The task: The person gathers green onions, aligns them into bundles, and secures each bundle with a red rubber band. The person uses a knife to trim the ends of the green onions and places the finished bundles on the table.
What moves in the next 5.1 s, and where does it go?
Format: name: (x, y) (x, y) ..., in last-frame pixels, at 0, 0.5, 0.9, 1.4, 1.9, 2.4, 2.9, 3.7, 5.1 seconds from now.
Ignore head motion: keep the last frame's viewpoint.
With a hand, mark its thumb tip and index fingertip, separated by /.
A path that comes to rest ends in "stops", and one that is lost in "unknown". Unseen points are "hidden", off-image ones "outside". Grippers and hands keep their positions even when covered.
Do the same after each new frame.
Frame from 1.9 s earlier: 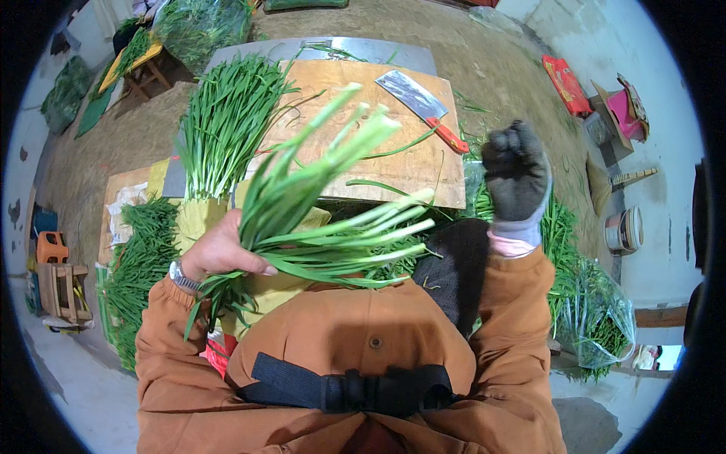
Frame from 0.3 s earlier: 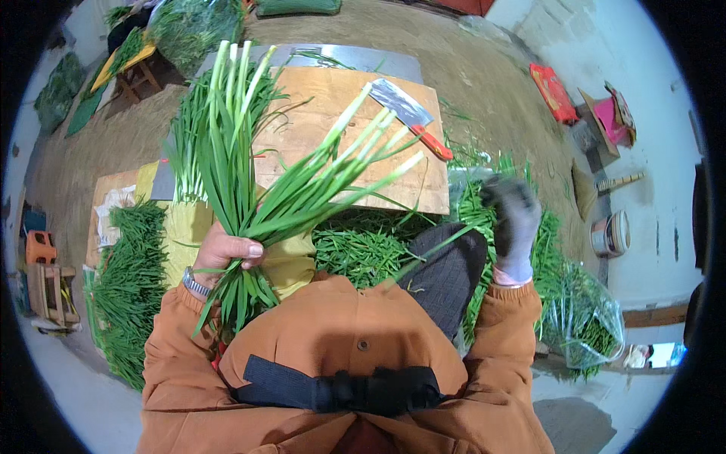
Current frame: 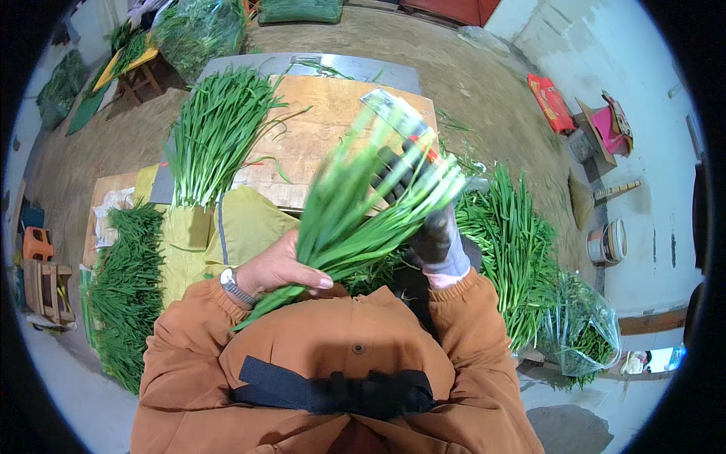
small handful of green onions: (352, 221) (435, 213) (376, 133) (341, 124) (347, 151) (331, 129) (169, 95) (292, 138) hidden
left hand: (329, 283)/(343, 247) (352, 293)/(360, 285) (353, 282)/(355, 277) (323, 149)/(361, 164) (355, 185)/(366, 179) (326, 169)/(335, 140) (174, 173)/(199, 140) (205, 118)/(266, 91) (233, 176)/(232, 175)
right hand: (433, 206)/(408, 154) (588, 99)/(560, 68) (415, 96)/(415, 78) (334, 203)/(307, 184) (333, 257)/(325, 247) (335, 263)/(331, 253) (328, 260)/(325, 249) (323, 254)/(325, 246) (280, 159)/(286, 155)

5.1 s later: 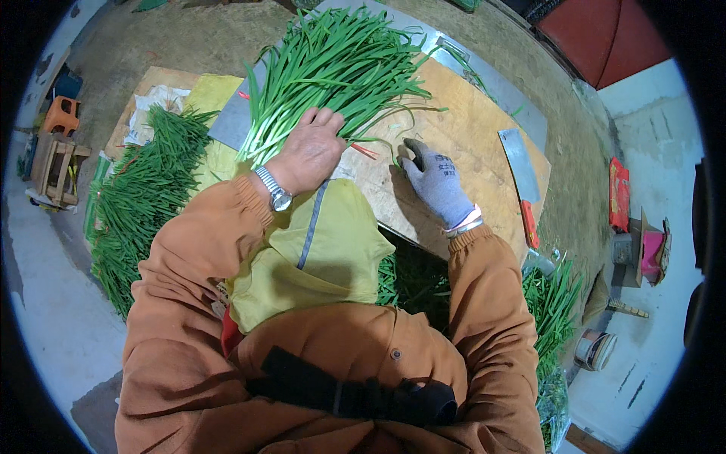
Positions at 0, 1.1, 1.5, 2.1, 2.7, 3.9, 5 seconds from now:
red tie band: (362, 150) (362, 150) (245, 96) hidden hidden (251, 97) (249, 105)
left hand: (334, 156)/(333, 152) (351, 142)/(349, 139) (302, 99)/(300, 96) (257, 94)/(248, 96) (251, 96)/(249, 99) (253, 94)/(256, 100) (255, 93)/(257, 97)
right hand: (399, 162)/(403, 156) (363, 152)/(362, 140) (358, 146)/(355, 144) stops

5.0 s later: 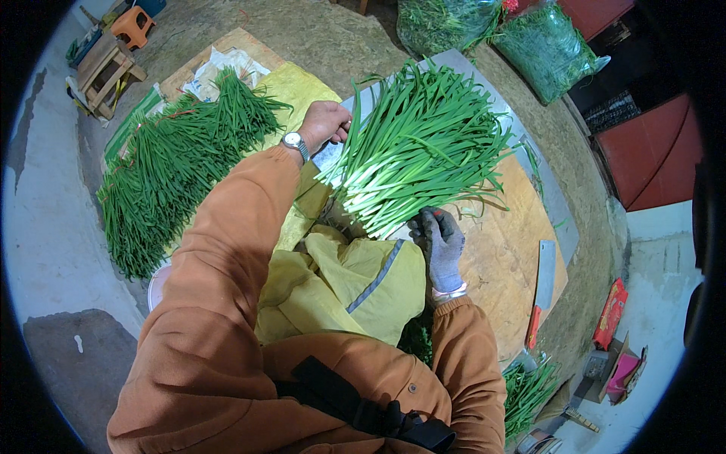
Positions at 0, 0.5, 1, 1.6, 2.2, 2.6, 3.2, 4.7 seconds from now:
large bundle of green onions: (414, 148) (422, 149) (547, 204) (540, 282) (531, 279) (523, 284) (516, 283) (510, 297)
red tie band: (344, 127) (444, 207) (511, 231) (512, 290) (494, 294) stops
left hand: (350, 115)/(350, 120) (372, 116)/(363, 127) (513, 235)/(494, 228) (506, 295)/(500, 287) (477, 299)/(484, 293) (473, 297)/(481, 293) (479, 295)/(483, 292) (485, 296)/(491, 289)
right hand: (427, 216)/(424, 212) (432, 208)/(426, 208) (522, 256)/(513, 254) (516, 297)/(509, 294) (487, 299)/(487, 294) (487, 306)/(487, 303) (481, 300)/(481, 301) (484, 309)/(482, 311)

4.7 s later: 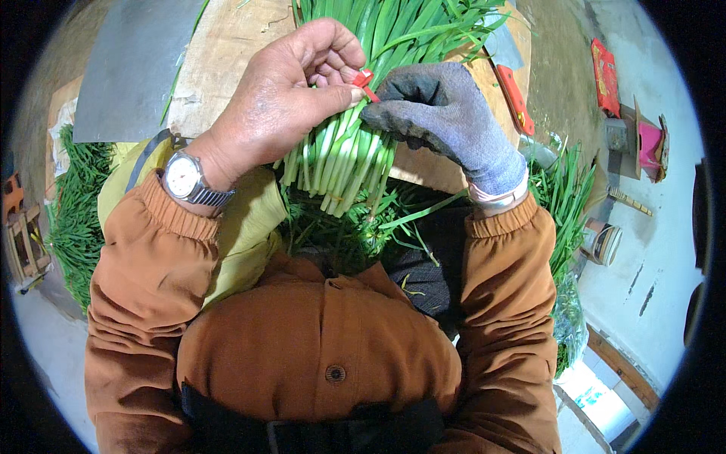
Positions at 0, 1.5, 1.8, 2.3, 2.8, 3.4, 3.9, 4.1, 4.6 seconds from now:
large bundle of green onions: (380, 57) (375, 28) (386, 22) (383, 17) (396, 30) (383, 24) (390, 18) (386, 17) (394, 31)
red tie band: (364, 83) (380, 94) (387, 97) (330, 71) (385, 88) (414, 106) (407, 100) (401, 94) (381, 91)
left hand: (359, 90)/(359, 71) (369, 93)/(362, 90) (373, 86)/(366, 85) (415, 135)/(424, 129) (380, 38)/(381, 33) (403, 125)/(437, 89) (397, 121)/(441, 68) (395, 121)/(440, 62) (387, 103)/(407, 41)
right hand: (371, 111)/(380, 117) (375, 108)/(394, 106) (378, 122)/(399, 107) (389, 120)/(405, 88) (436, 94)/(430, 102) (508, 97)/(495, 101) (426, 115)/(433, 99) (407, 113)/(422, 93) (408, 108)/(402, 91)

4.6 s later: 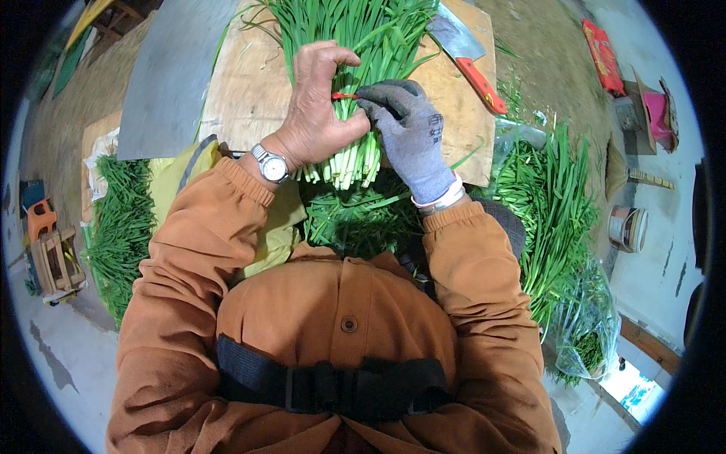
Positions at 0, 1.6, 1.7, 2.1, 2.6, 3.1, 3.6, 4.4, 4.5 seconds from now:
large bundle of green onions: (354, 51) (331, 44) stops
red tie band: (346, 96) (272, 105) (272, 105) (269, 99) (262, 100) (268, 87) (279, 78) (284, 96) (286, 107)
left hand: (354, 105)/(350, 56) (266, 112)/(261, 118) (266, 112)/(262, 117) (258, 103)/(256, 110) (261, 100)/(264, 105) (270, 90)/(274, 92) (285, 87)/(292, 90) (279, 87)/(287, 86) (278, 88)/(286, 88)
right hand: (371, 106)/(364, 95) (393, 90)/(392, 86) (393, 90)/(392, 86) (422, 78)/(424, 72) (254, 93)/(250, 85) (283, 90)/(289, 84) (276, 77)/(273, 65) (289, 86)/(292, 77) (293, 86)/(291, 75)

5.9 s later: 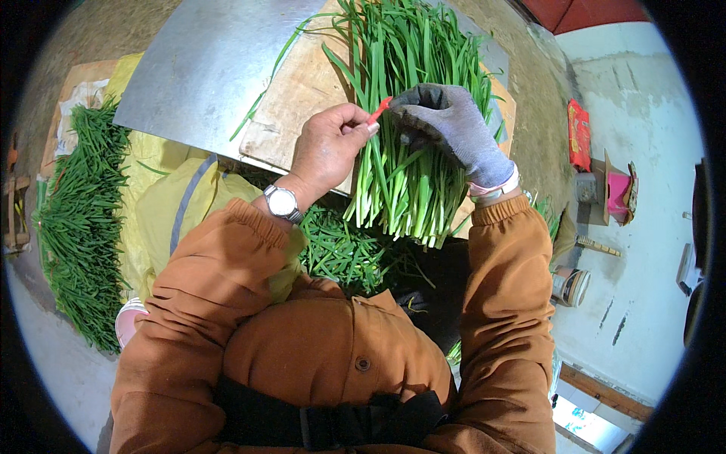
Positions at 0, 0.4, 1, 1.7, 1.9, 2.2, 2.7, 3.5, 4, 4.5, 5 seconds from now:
red tie band: (379, 111) (381, 104) (398, 127) (377, 119) (372, 116) (390, 126) (399, 127) (394, 111) (367, 117) (366, 121) (369, 122)
left hand: (369, 129)/(367, 129) (375, 127)/(369, 128) (383, 131)/(378, 136) (375, 127)/(379, 129) (372, 125)/(377, 133) (365, 122)/(372, 102) (388, 130)/(389, 115) (380, 129)/(384, 128) (364, 119)/(371, 122) (360, 118)/(369, 123) (369, 131)/(374, 131)
right hand: (401, 109)/(395, 110) (381, 118)/(397, 117) (430, 121)/(423, 132) (385, 145)/(387, 128) (380, 155)/(383, 130) (404, 141)/(410, 135) (417, 126)/(417, 132) (452, 103)/(432, 104) (375, 156)/(379, 132) (387, 148)/(390, 135) (387, 125)/(389, 110)

